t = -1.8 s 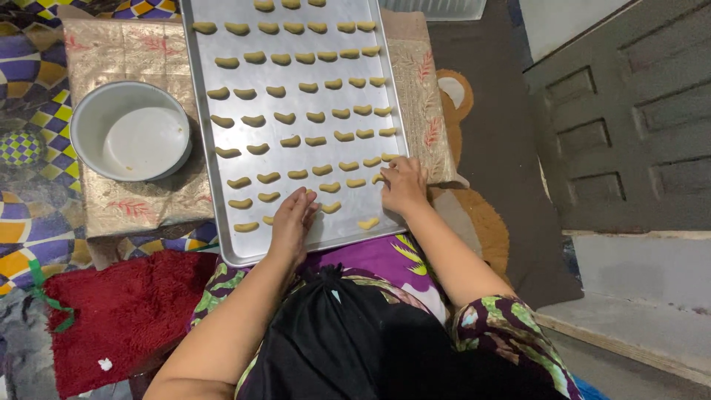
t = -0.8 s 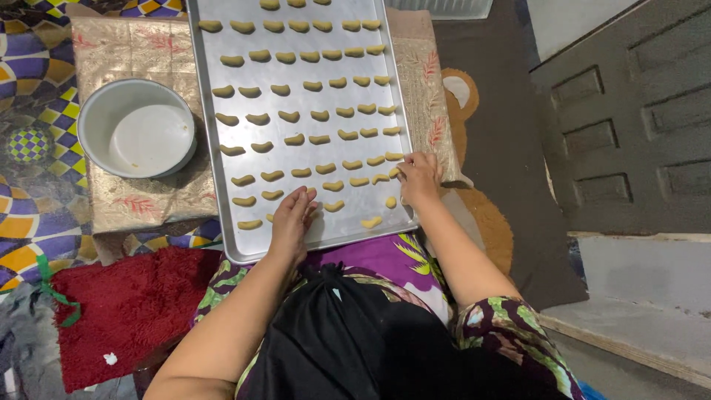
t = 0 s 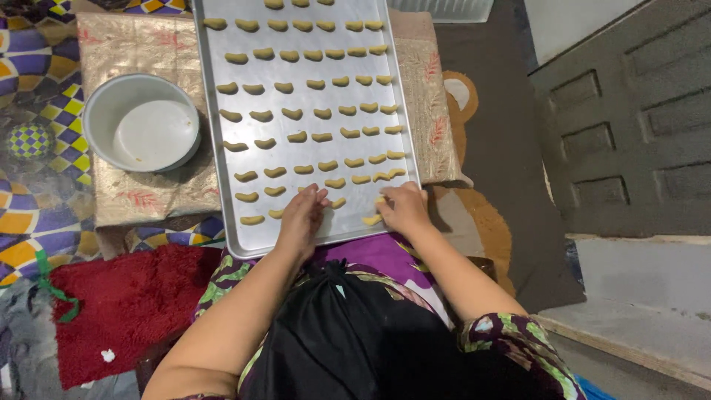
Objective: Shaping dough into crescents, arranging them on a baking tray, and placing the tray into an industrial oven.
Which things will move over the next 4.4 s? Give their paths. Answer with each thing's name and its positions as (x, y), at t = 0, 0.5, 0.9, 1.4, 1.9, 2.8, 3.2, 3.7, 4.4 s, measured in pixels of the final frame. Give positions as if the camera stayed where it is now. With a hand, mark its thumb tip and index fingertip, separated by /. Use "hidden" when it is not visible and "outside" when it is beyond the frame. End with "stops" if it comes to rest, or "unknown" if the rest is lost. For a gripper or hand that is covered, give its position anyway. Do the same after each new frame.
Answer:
yellow dough piece: (381, 201) hidden hidden hidden hidden hidden hidden (321, 214) hidden
left hand: (312, 188)/(314, 185) (283, 186)/(329, 188) (269, 189)/(324, 183) (256, 188)/(318, 166) (274, 197)/(312, 176) (263, 187)/(318, 162) (276, 186)/(331, 174) (285, 183)/(310, 170) (314, 186)/(314, 173)
right hand: (379, 206)/(382, 195) (300, 235)/(300, 170) (282, 262)/(286, 186) (298, 229)/(302, 180) (300, 195)/(334, 145) (293, 224)/(314, 164) (309, 212)/(325, 148) (318, 223)/(314, 210) (322, 222)/(319, 220)

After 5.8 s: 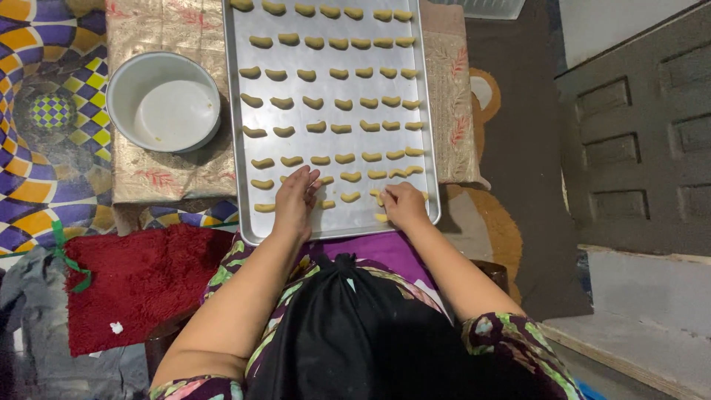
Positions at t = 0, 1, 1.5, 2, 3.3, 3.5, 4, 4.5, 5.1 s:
yellow dough piece: (381, 217) (381, 217) (381, 217) (385, 216) (402, 193) (401, 194) (336, 214) (333, 218) hidden
left hand: (305, 171)/(305, 166) (306, 171)/(305, 167) (307, 172)/(305, 167) (306, 172)/(305, 167) (309, 175)/(306, 171) (309, 175)/(306, 170) (330, 171)/(346, 166) (304, 173)/(360, 182) (278, 169)/(339, 154)
right hand: (381, 195)/(385, 190) (377, 202)/(380, 193) (378, 201)/(380, 192) (390, 222)/(388, 212) (411, 197)/(413, 187) (399, 200)/(401, 190) (332, 215)/(335, 208) (335, 203)/(317, 164) (325, 221)/(341, 151)

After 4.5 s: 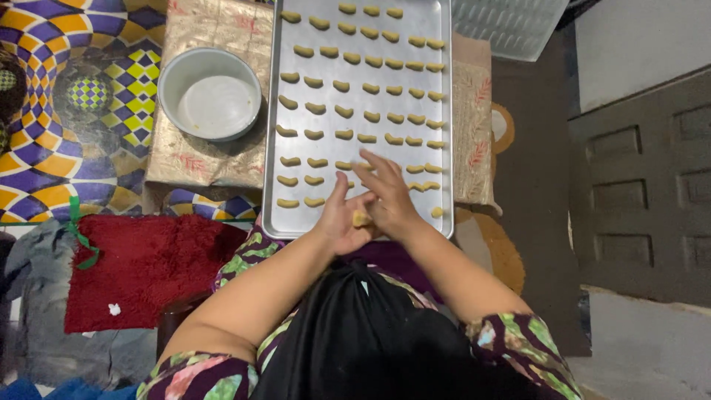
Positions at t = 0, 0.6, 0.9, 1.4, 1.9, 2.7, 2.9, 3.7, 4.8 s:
yellow dough piece: (360, 219) hidden hidden hidden (351, 223) (361, 210) (356, 224) (395, 212) (420, 205)
left hand: (333, 175)/(385, 189) (310, 169)/(366, 161) (310, 175)/(362, 162) (318, 184)/(359, 169) (319, 182)/(362, 158) (332, 173)/(352, 162) (352, 178)/(348, 162) (358, 183)/(347, 178) (350, 192)/(336, 184)
right hand: (368, 203)/(351, 166) (346, 224)/(369, 158) (338, 215)/(363, 164) (351, 206)/(385, 147) (332, 221)/(346, 171) (358, 218)/(360, 204) (359, 222)/(355, 218) (395, 217)/(396, 213) (430, 206)/(429, 199)

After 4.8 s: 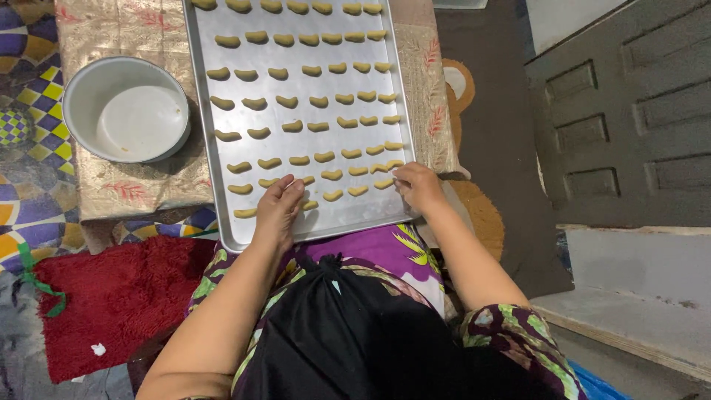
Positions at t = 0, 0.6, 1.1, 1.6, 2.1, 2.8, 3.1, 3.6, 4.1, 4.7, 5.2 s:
left hand: (303, 187)/(290, 178) (277, 180)/(265, 172) (215, 189)/(206, 181) (228, 188)/(235, 185) (230, 189)/(245, 186) (229, 186)/(244, 184) (225, 183)/(238, 181) (201, 178)/(210, 175) (205, 178)/(216, 176) (205, 180)/(215, 179) (229, 184)/(235, 180)
right hand: (394, 183)/(392, 176) (379, 189)/(378, 185) (392, 182)/(394, 174) (375, 190)/(382, 178) (372, 187)/(378, 180) (393, 191)/(405, 174) (379, 203)/(382, 199) (364, 210)/(363, 206) (381, 193)/(382, 177) (398, 188)/(404, 173) (394, 193)/(400, 182)

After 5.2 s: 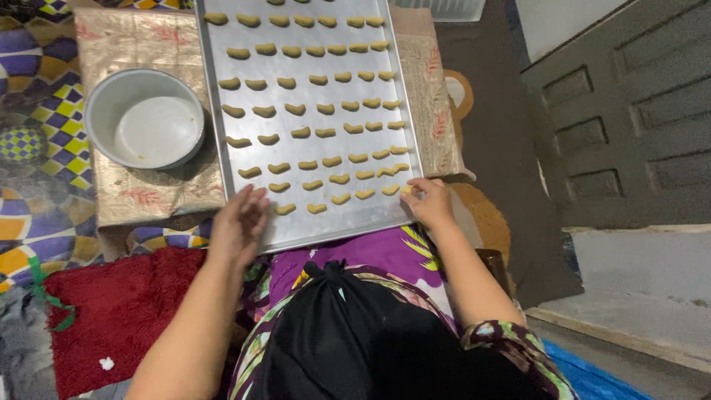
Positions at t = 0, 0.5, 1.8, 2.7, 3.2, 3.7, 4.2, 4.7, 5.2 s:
yellow dough piece: (407, 189) (343, 214) (345, 218) (345, 212) (344, 208) (343, 211) (343, 224) (373, 206) (402, 191)
left hand: (245, 192)/(250, 188) (308, 168)/(355, 180) (287, 166)/(343, 153) (299, 168)/(341, 151) (291, 177)/(352, 159) (305, 174)/(337, 163) (330, 182)/(349, 181) (336, 175)/(344, 177) (269, 189)/(261, 178)
right hand: (402, 198)/(409, 187) (349, 209)/(337, 157) (326, 208)/(330, 164) (326, 248)/(338, 164) (329, 198)/(361, 134) (344, 219)/(344, 208) (343, 228)/(342, 218) (378, 214)/(375, 207) (409, 194)/(405, 190)

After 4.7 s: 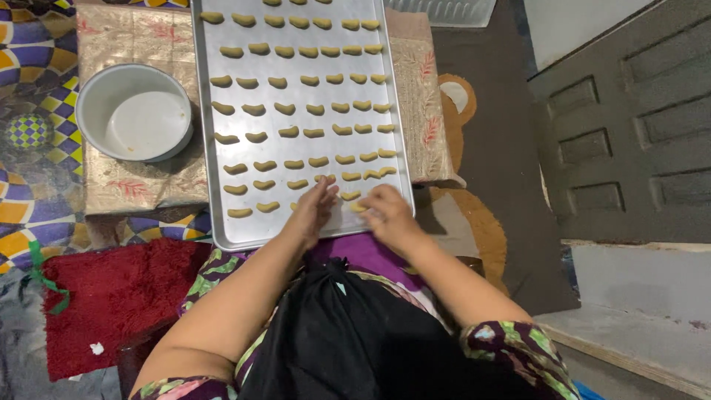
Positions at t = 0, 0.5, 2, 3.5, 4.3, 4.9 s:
yellow dough piece: (358, 207) (391, 192) (382, 196) stops
left hand: (321, 174)/(331, 177) (254, 185)/(248, 174) (195, 198)/(193, 188) (192, 195)/(190, 186) (223, 190)/(218, 191) (215, 184)/(208, 185)
right hand: (362, 215)/(359, 207) (398, 197)/(394, 193) (391, 196)/(391, 194) (392, 199)/(392, 196) (399, 169)/(406, 166) (397, 148)/(404, 153)

